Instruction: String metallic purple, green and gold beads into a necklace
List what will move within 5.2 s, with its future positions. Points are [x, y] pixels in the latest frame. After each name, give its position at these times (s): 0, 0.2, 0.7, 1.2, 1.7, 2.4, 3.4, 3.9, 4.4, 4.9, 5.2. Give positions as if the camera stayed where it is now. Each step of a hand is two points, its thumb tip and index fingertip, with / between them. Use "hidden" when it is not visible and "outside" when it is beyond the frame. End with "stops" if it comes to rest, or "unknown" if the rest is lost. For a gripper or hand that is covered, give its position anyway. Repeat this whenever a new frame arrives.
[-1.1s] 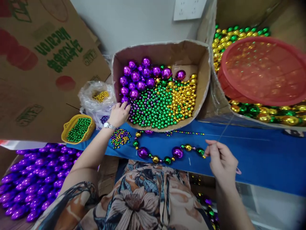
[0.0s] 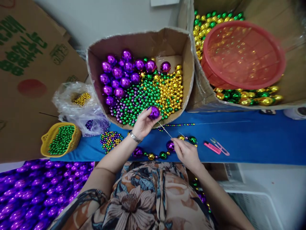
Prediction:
large metallic purple bead: [154, 113] [155, 114] [163, 123] [177, 131] [182, 130] [181, 131] [191, 148] [186, 147] [186, 147] [186, 147] hidden
long thin beading needle: [165, 130] [167, 131] [170, 133] [170, 121] [176, 121] [174, 121] [180, 127] [183, 131] [188, 137] [193, 130] [187, 129]
left hand: [151, 109]/[150, 111] [156, 113]/[154, 109] [166, 129]/[161, 116] [160, 111]/[160, 108] [174, 110]/[176, 110] [170, 110]/[170, 110] [194, 140]/[195, 140] [179, 122]/[180, 122] [150, 90]/[152, 89] [150, 91]/[153, 90] [175, 94]/[178, 89]
right hand: [175, 143]/[171, 140] [175, 143]/[170, 140] [175, 141]/[171, 138] [182, 141]/[179, 142] [186, 141]/[182, 140] [185, 140]/[182, 141] [198, 149]/[195, 142] [188, 143]/[183, 139] [188, 143]/[183, 141] [188, 145]/[184, 138] [187, 145]/[181, 141]

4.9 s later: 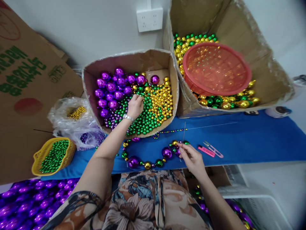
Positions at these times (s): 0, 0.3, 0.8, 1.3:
long thin beading needle: [184, 135] [178, 134] [175, 132] [169, 135]
metallic gold bead: hidden hidden [165, 105] [162, 116]
left hand: [142, 101]/[145, 100] [165, 103]/[167, 98] [165, 101]/[165, 100] [161, 109]/[165, 113]
right hand: [181, 150]/[177, 144] [179, 150]/[174, 147] [178, 149]/[174, 143] [175, 149]/[170, 144]

